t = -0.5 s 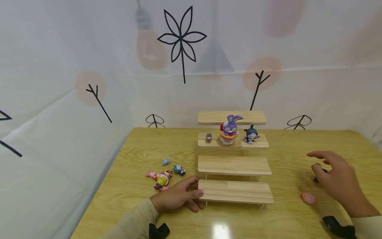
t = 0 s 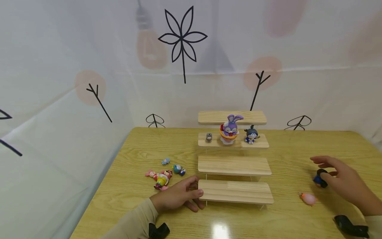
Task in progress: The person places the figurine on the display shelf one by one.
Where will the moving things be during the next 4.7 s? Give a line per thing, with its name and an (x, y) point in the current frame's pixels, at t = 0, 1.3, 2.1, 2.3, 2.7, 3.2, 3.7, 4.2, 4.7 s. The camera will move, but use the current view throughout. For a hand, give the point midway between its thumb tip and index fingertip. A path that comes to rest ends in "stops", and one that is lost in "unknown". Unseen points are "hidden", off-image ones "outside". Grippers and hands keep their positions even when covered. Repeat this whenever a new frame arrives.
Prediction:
black-haired toy figure in blue shirt: (321, 178) (304, 177) (293, 170) (290, 169) (285, 167) (281, 162) (263, 162) (251, 162) (243, 162)
right hand: (321, 165) (304, 176) (295, 166) (296, 163) (292, 163) (287, 159) (270, 158) (256, 158) (249, 157)

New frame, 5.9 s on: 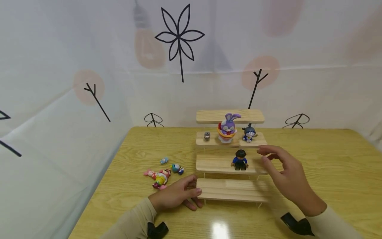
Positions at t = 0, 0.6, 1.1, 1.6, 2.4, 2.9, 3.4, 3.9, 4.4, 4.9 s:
pink toy duck: (306, 196) (306, 196) (306, 196) (306, 196) (306, 196) (304, 195) (305, 194) (303, 194) (294, 194) (287, 187)
right hand: (266, 153) (285, 163) (297, 168) (302, 173) (305, 186) (304, 191) (305, 193) (304, 192) (294, 193) (288, 185)

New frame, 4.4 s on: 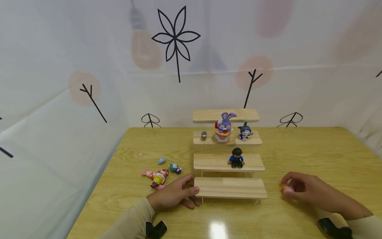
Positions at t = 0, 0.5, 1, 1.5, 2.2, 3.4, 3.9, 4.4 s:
pink toy duck: (288, 191) (282, 184) (278, 174) (270, 164) (254, 159) stops
right hand: (289, 189) (283, 181) (279, 172) (272, 164) (259, 159) (261, 157) (275, 158) (270, 177)

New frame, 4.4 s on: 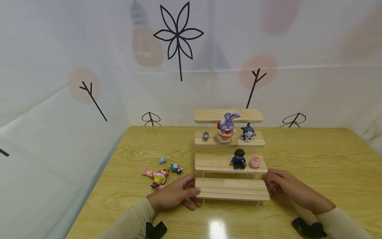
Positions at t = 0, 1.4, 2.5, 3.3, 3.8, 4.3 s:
left hand: (206, 188) (206, 185) (181, 156) (183, 166) (183, 167) (184, 163)
right hand: (273, 179) (267, 192) stops

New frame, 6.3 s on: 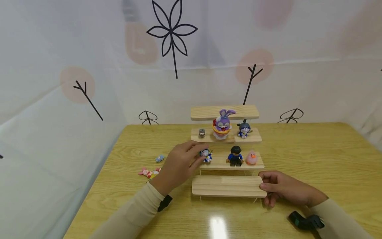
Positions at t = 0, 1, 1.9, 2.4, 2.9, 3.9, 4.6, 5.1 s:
left hand: (213, 152) (215, 154) (217, 156) (208, 151) (191, 148) (166, 148) (167, 154) (167, 157)

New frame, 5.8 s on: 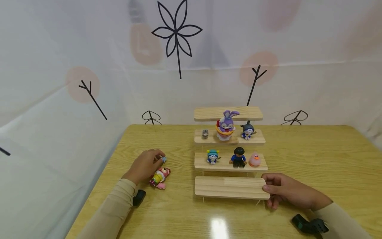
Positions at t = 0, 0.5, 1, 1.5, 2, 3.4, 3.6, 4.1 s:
tiny light-blue figurine: (164, 159) (163, 159) (163, 156) (173, 147) (206, 161) (258, 185) (260, 186) (262, 189)
left hand: (170, 160) (170, 160) (171, 157) (180, 149) (212, 163) (266, 186) (268, 186) (271, 189)

